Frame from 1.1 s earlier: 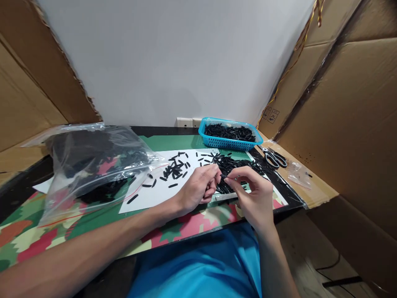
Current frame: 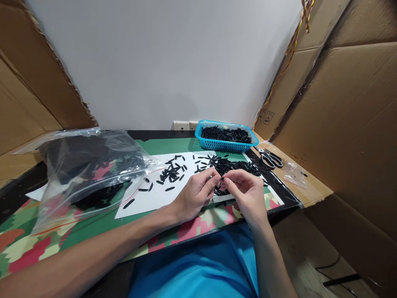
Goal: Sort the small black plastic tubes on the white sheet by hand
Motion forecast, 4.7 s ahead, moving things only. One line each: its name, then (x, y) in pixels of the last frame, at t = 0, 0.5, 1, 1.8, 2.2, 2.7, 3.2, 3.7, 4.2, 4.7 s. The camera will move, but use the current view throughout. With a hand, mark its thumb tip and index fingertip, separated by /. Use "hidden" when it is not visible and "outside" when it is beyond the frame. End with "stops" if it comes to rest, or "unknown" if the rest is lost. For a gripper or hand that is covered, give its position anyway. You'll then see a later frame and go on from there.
left hand: (222, 176)/(217, 189) (221, 175)/(215, 189) (223, 177)/(217, 189) (213, 164)/(220, 159) (218, 168)/(224, 168) (223, 173)/(214, 187) (223, 175)/(221, 186) (225, 178)/(222, 188) (224, 177)/(220, 189) (222, 175)/(218, 189)
right hand: (222, 179)/(222, 179) (221, 181)/(222, 179) (219, 181)/(222, 180) (209, 188)/(201, 190) (212, 189)/(204, 194) (227, 179)/(223, 179) (223, 178)/(223, 178) (231, 172)/(229, 174) (223, 177)/(224, 181) (221, 181)/(222, 181)

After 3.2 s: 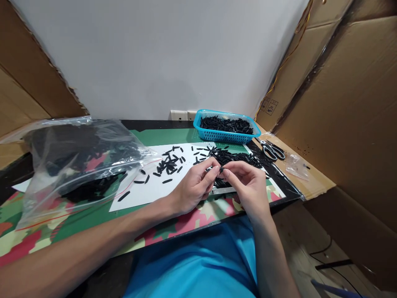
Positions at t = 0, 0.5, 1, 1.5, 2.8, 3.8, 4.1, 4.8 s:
left hand: (223, 167)/(220, 178) (224, 170)/(221, 181) (223, 169)/(219, 182) (222, 168)/(217, 182) (201, 149)/(216, 164) (220, 165)/(210, 180) (221, 166)/(212, 179) (224, 169)/(217, 176)
right hand: (222, 170)/(223, 170) (231, 164)/(229, 166) (223, 169)/(223, 174) (220, 174)/(222, 173) (208, 181)/(202, 182) (223, 166)/(221, 168) (222, 168)/(223, 168) (224, 168)/(225, 168)

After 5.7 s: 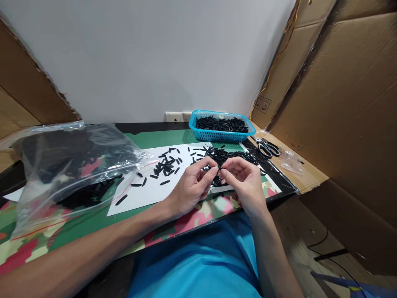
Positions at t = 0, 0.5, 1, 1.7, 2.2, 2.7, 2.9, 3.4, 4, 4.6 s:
small black plastic tube: hidden hidden hidden hidden hidden hidden (204, 175) (214, 169) (218, 169) (218, 167)
left hand: (222, 169)/(216, 176) (219, 167)/(214, 177) (218, 165)/(210, 179) (198, 153)/(206, 161) (190, 148)/(210, 157) (195, 148)/(210, 166) (205, 157)/(207, 172) (215, 163)/(209, 177) (220, 167)/(215, 178) (216, 162)/(212, 174)
right hand: (219, 170)/(223, 169) (216, 174)/(221, 168) (218, 168)/(218, 168) (225, 136)/(228, 135) (192, 197)/(189, 193) (192, 193)/(185, 197) (208, 175)/(204, 178) (215, 170)/(214, 169) (219, 168)/(219, 171) (220, 167)/(217, 172)

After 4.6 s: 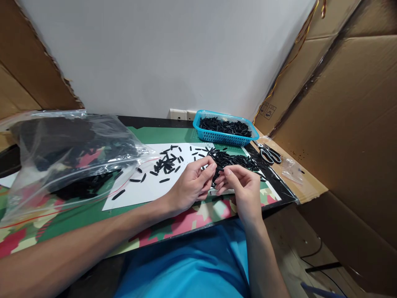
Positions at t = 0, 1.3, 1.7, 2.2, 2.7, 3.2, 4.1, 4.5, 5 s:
left hand: (220, 164)/(214, 175) (221, 166)/(212, 179) (223, 166)/(212, 179) (225, 171)/(215, 182) (227, 173)/(214, 183) (225, 169)/(215, 184) (223, 167)/(215, 180) (221, 165)/(216, 173) (220, 167)/(216, 176)
right hand: (224, 169)/(220, 174) (224, 171)/(219, 178) (222, 171)/(218, 180) (222, 171)/(220, 181) (220, 174)/(218, 183) (221, 174)/(218, 182) (222, 174)/(216, 175) (221, 173)/(221, 172) (222, 174)/(223, 172)

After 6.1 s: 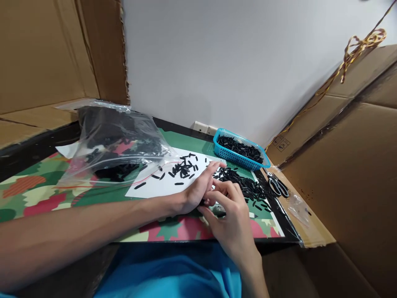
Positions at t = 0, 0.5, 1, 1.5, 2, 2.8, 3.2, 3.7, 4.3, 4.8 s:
small black plastic tube: hidden hidden (218, 188) (232, 185) (234, 183) (237, 184) (235, 184) (252, 127) hidden hidden
small black plastic tube: hidden hidden hidden hidden hidden hidden hidden hidden (212, 195) (233, 185)
left hand: (220, 161)/(226, 167) (219, 160)/(224, 179) (224, 165)/(224, 181) (235, 177)/(227, 190) (241, 184)/(230, 192) (240, 183)/(229, 195) (239, 181)/(227, 194) (227, 167)/(224, 180) (227, 169)/(225, 181) (236, 181)/(225, 192)
right hand: (204, 204)/(201, 200) (208, 196)/(202, 196) (222, 189)/(219, 188) (234, 183)/(234, 184) (236, 183)/(233, 183) (242, 182)/(236, 188) (238, 185)/(232, 189) (252, 139)/(254, 138) (217, 196)/(213, 196) (235, 186)/(234, 186)

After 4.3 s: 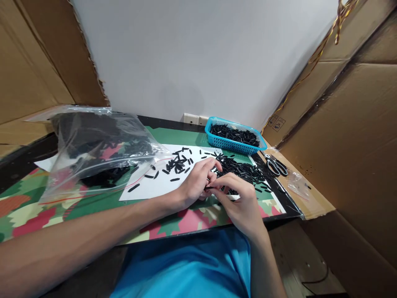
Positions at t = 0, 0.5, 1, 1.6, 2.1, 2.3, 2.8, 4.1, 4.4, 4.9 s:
small black plastic tube: (207, 188) (228, 174) (230, 174) (232, 173) (253, 135) (262, 117) hidden hidden hidden hidden
left hand: (220, 159)/(220, 171) (230, 170)/(220, 183) (232, 172)/(226, 184) (232, 172)/(224, 184) (225, 165)/(223, 174) (221, 161)/(221, 171) (210, 153)/(222, 163) (230, 171)/(220, 184) (231, 172)/(221, 181) (233, 178)/(225, 183)
right hand: (212, 188)/(208, 188) (229, 175)/(229, 175) (230, 174)/(230, 176) (238, 171)/(232, 174) (256, 154)/(250, 162) (271, 113)/(264, 125) (207, 192)/(207, 194) (231, 171)/(226, 173) (231, 171)/(227, 175) (229, 176)/(228, 183)

